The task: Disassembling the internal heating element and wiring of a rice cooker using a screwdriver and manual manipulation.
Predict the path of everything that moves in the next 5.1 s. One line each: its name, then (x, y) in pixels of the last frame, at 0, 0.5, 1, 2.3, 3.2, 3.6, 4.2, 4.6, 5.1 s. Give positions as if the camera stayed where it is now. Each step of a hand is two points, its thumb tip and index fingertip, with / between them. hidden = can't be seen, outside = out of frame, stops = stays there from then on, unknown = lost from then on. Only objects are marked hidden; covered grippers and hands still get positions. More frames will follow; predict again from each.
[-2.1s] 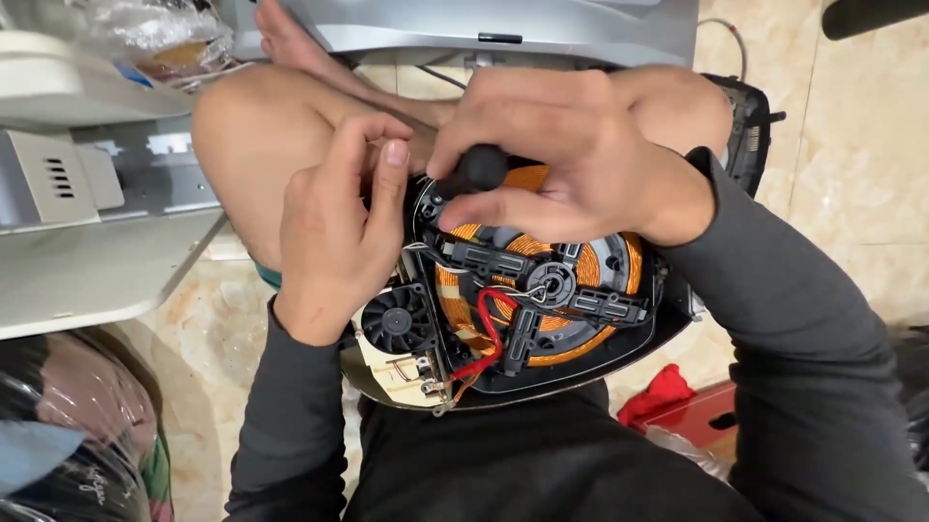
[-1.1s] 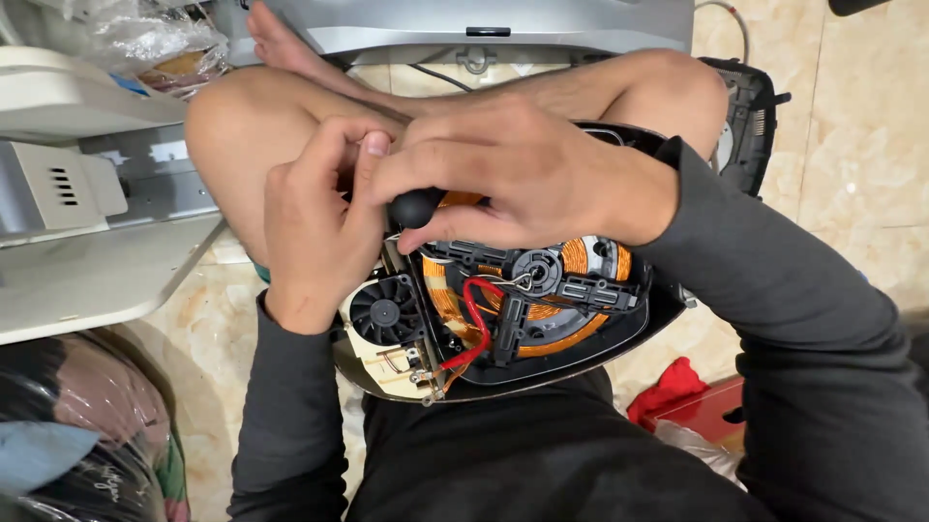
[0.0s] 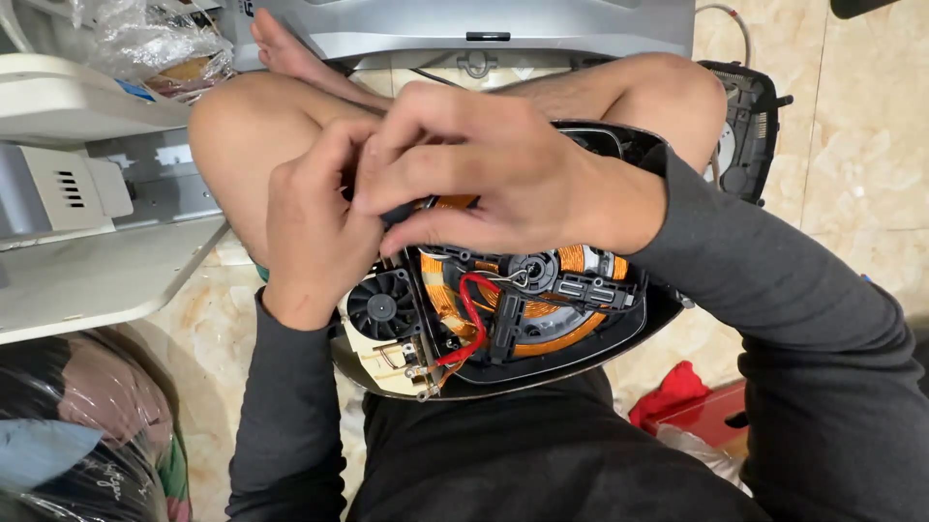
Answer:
black-handled screwdriver: (398, 210) (407, 229) (416, 227) (429, 240) (431, 241) (427, 242) (425, 249) (434, 234) (430, 237)
left hand: (383, 160)/(387, 141) (404, 210)/(417, 137) (415, 237)/(439, 188) (409, 219)/(426, 182) (414, 230)/(440, 194) (409, 233)/(436, 191) (414, 226)/(420, 210) (405, 224)/(421, 196) (413, 222)/(446, 155)
right hand: (388, 243)/(371, 202) (405, 260)/(388, 219) (415, 233)/(399, 213) (414, 252)/(406, 235) (448, 250)/(424, 238) (435, 245)/(419, 240) (436, 254)/(414, 245) (431, 237)/(419, 225) (429, 235)/(419, 236)

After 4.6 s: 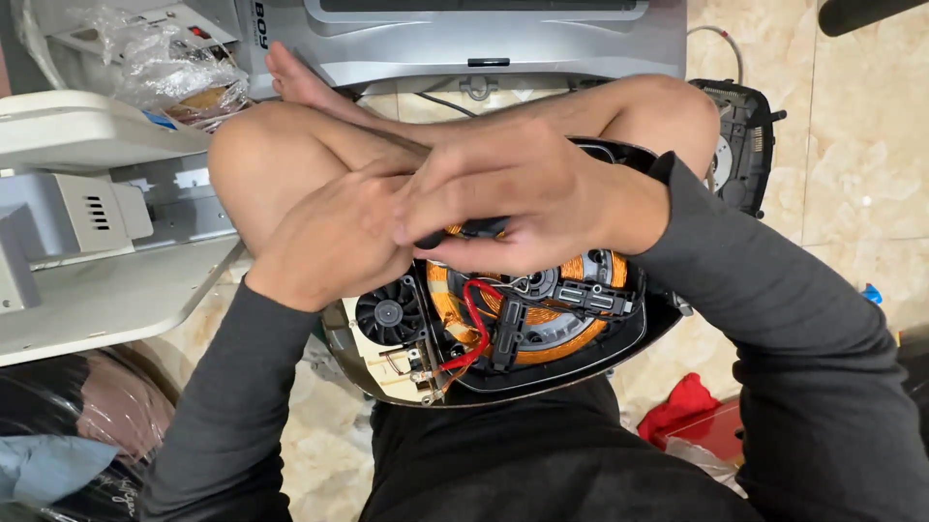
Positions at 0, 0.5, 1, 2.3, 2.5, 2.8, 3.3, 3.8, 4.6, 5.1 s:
black-handled screwdriver: (430, 239) (426, 242) hidden (421, 264) (421, 270) hidden hidden hidden hidden hidden
left hand: (404, 231)/(418, 204) (411, 229)/(440, 164) (421, 234)/(434, 183) (423, 239)/(420, 215) (422, 231)/(431, 206) (420, 244)/(433, 201) (419, 236)/(433, 213) (408, 233)/(431, 201) (406, 228)/(407, 214) (416, 232)/(447, 203)
right hand: (426, 242)/(412, 229) (423, 240)/(413, 240) (419, 252)/(405, 250) (427, 263)/(404, 257) (431, 260)/(400, 270) (415, 290)/(397, 269) (428, 260)/(396, 274) (433, 270)/(392, 282) (421, 267)/(392, 292) (429, 252)/(376, 263)

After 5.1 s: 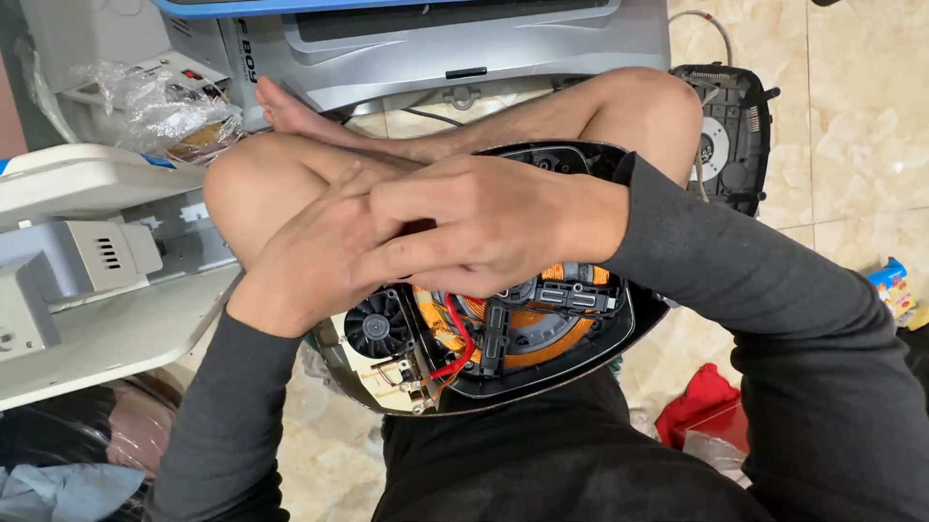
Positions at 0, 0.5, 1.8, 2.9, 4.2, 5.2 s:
left hand: (403, 248)/(430, 218) (403, 256)/(392, 248) (396, 246)/(415, 220) (396, 250)/(418, 222) (437, 272)/(442, 221) (422, 252)/(439, 190)
right hand: (409, 267)/(351, 282) (390, 267)/(368, 282) (394, 266)/(359, 281) (397, 267)/(391, 276) (415, 283)/(416, 280) (425, 255)/(418, 245)

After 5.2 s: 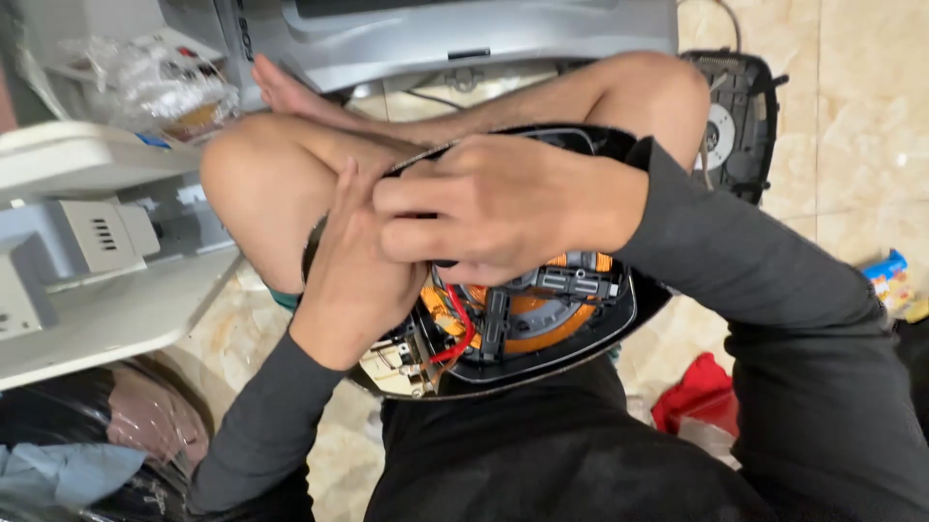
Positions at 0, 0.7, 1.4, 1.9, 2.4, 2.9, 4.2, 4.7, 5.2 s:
left hand: (426, 246)/(443, 185) (426, 261)/(437, 211) (429, 257)/(447, 216) (431, 260)/(444, 226) (428, 259)/(443, 191) (434, 262)/(440, 210) (435, 255)/(441, 219) (437, 253)/(441, 215) (420, 260)/(419, 205)
right hand: (429, 248)/(422, 238) (426, 269)/(424, 254) (437, 258)/(421, 253) (435, 266)/(432, 254) (432, 253)/(423, 253) (437, 260)/(434, 261) (427, 260)/(423, 263) (437, 255)/(437, 261) (438, 285)/(462, 290)

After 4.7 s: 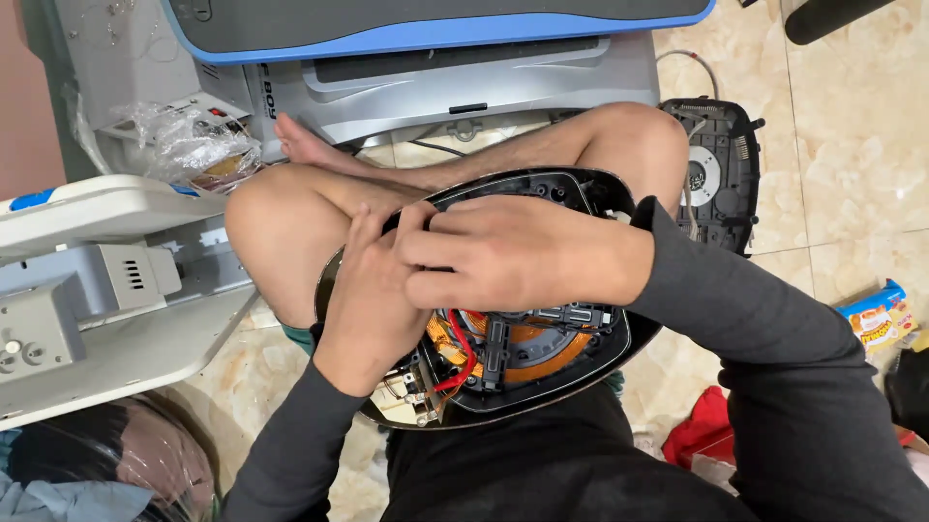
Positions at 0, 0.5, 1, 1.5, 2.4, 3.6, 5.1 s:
black-handled screwdriver: hidden hidden (652, 310) (832, 323) (719, 302) (841, 191) (513, 424)
left hand: (441, 272)/(445, 236) (425, 278)/(424, 226) (463, 327)/(481, 318) (492, 359)/(479, 357) (593, 405)/(572, 363) (457, 393)/(439, 387) (447, 389)/(442, 401)
right hand: (441, 273)/(441, 278) (442, 300)/(465, 304) (684, 351)/(849, 283) outside/(922, 323) (618, 349)/(610, 344) (851, 203)/(822, 199) (523, 472)/(533, 447)

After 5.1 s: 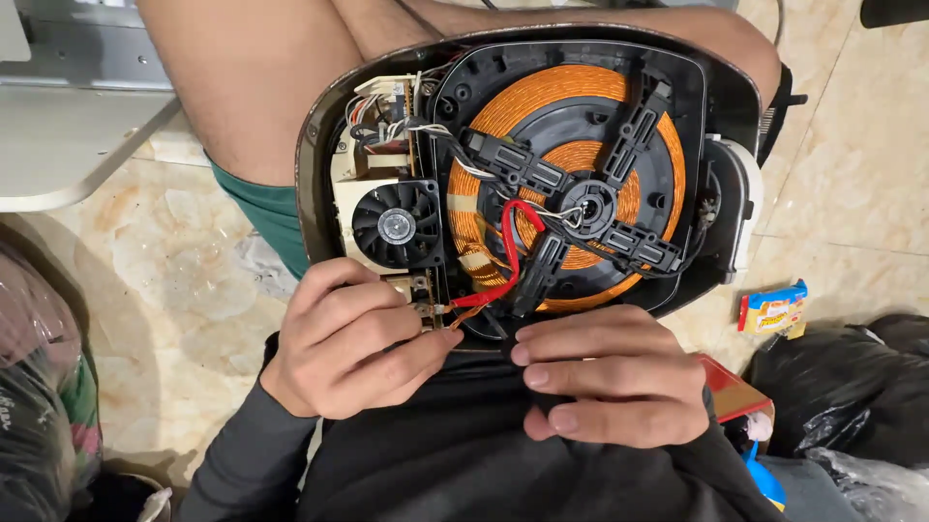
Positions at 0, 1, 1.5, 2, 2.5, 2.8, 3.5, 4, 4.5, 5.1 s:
black-handled screwdriver: (534, 380) (487, 416) (502, 418) (519, 436) (496, 413) (497, 423) (499, 411) (501, 408) (510, 426) hidden
left hand: (449, 320)/(446, 334) (445, 364)/(439, 348) (433, 399)/(434, 357) (432, 411)/(444, 390) (437, 425)/(453, 359) (446, 410)/(463, 329) (451, 402)/(466, 335) (459, 402)/(475, 337) (470, 403)/(487, 340) (476, 397)/(492, 324)
right hand: (531, 433)/(563, 414) (474, 446)/(479, 449) (465, 473)/(483, 429) (495, 478)/(525, 431) (495, 458)/(536, 424) (515, 484)/(501, 461) (513, 488)/(540, 425) (516, 476)/(550, 430) (559, 479)/(534, 490) (585, 439)/(545, 433)

